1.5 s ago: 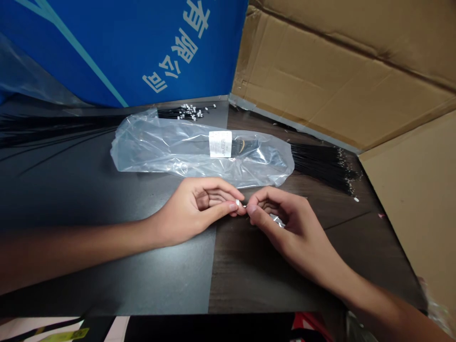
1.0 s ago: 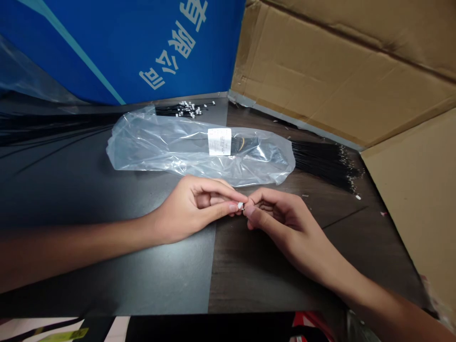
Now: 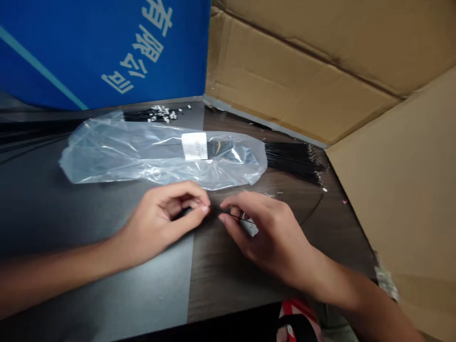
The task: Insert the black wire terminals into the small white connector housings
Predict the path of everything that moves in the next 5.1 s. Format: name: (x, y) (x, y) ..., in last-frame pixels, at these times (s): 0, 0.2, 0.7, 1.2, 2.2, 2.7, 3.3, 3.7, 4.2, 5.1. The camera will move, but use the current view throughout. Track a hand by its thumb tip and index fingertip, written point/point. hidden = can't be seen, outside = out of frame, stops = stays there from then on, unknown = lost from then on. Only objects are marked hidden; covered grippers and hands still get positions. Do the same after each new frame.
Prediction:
small white connector housing: (207, 208) (203, 194) (209, 210) (212, 219) (215, 215) (218, 214) (217, 213) (218, 214) (217, 218) (214, 221)
thin black wire with terminals: (302, 222) (251, 182) (261, 219) (255, 231) (244, 221) (247, 221) (248, 222) (249, 223) (249, 226) (245, 227)
left hand: (211, 209)/(209, 211) (205, 196)/(201, 197) (216, 213)/(209, 215) (216, 220)/(212, 222) (215, 220)/(222, 216) (216, 217)/(228, 215) (215, 218)/(227, 214) (216, 219)/(229, 215) (216, 219)/(226, 214) (214, 222)/(226, 219)
right hand: (229, 215)/(226, 212) (267, 189)/(262, 191) (245, 219)/(244, 222) (220, 227)/(221, 231) (209, 231)/(222, 232) (214, 227)/(224, 229) (217, 224)/(223, 229) (217, 226)/(222, 229) (218, 228)/(221, 232) (211, 231)/(220, 233)

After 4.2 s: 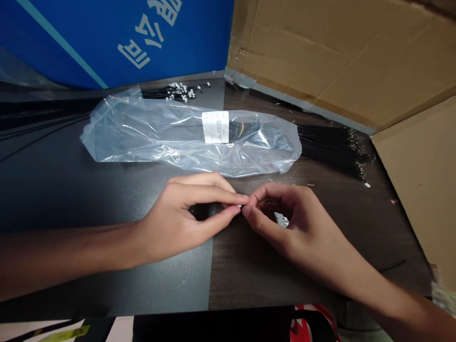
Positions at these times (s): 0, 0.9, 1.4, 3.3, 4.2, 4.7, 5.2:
small white connector housing: (368, 185) (368, 185) (368, 185) (367, 183) (245, 197) (246, 204) (243, 206)
right hand: (241, 218)/(244, 222) (234, 220)/(243, 223) (232, 220)/(246, 223) (367, 185)/(371, 185) (254, 206)/(250, 199) (279, 180)/(285, 180) (363, 158)/(360, 154)

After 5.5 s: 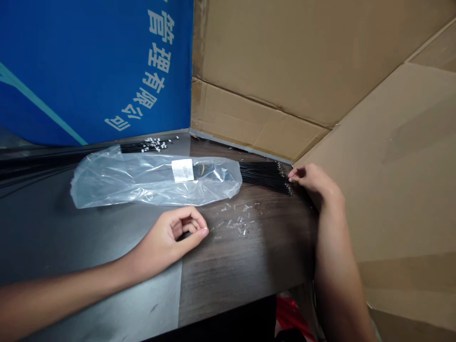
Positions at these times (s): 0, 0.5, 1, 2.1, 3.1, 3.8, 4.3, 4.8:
small white connector housing: (206, 229) (207, 229) (206, 229) (205, 223) (203, 221) (203, 223) (203, 225) (200, 220)
thin black wire with terminals: hidden (270, 173) (265, 164) hidden (254, 205) (259, 213) (259, 213) (239, 224)
left hand: (210, 231)/(203, 235) (210, 231)/(203, 236) (210, 230)/(204, 234) (209, 225)/(205, 224) (205, 221)/(207, 220) (207, 224)/(207, 224) (207, 225)/(208, 225) (204, 220)/(201, 222)
right hand: (292, 181)/(290, 180) (304, 179)/(296, 175) (309, 151)/(313, 148) (243, 217)/(240, 201) (201, 237)/(208, 232) (207, 232)/(207, 233) (209, 227)/(208, 232) (228, 226)/(227, 228)

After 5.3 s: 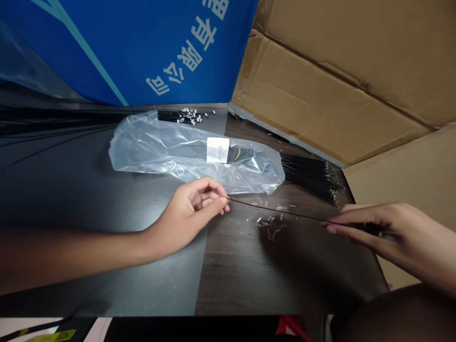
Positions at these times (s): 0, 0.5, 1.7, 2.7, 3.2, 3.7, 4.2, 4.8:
small white connector housing: (225, 199) (232, 213) (237, 214) (236, 215) stops
thin black wire with terminals: (303, 216) (271, 230) (263, 226) (268, 229) (268, 230) (268, 230) (266, 229) (264, 228)
left hand: (229, 200)/(225, 203) (238, 215)/(233, 215) (240, 216)/(231, 217) (238, 218)/(231, 217) (240, 218)/(232, 219) (238, 218)/(232, 222) (236, 221)/(230, 227) (236, 219)/(230, 226)
right hand: (327, 226)/(327, 233) (240, 222)/(236, 218) (234, 229)/(244, 230) (238, 226)/(243, 230) (237, 229)/(241, 232) (238, 227)/(242, 232) (233, 234)/(243, 233) (230, 230)/(241, 232)

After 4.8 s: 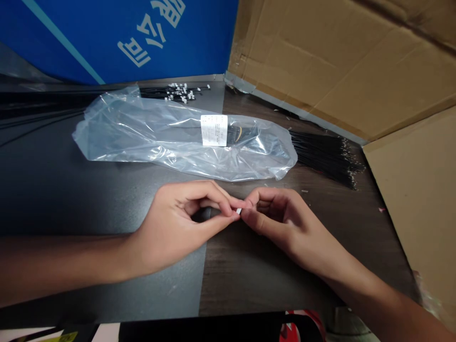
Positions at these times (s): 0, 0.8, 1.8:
thin black wire with terminals: (275, 221) (276, 224) (337, 225)
left hand: (238, 212)/(231, 221) (240, 220)/(248, 213) (243, 213)/(247, 210)
right hand: (232, 226)/(246, 227) (236, 227)/(251, 229) (303, 166)/(306, 165)

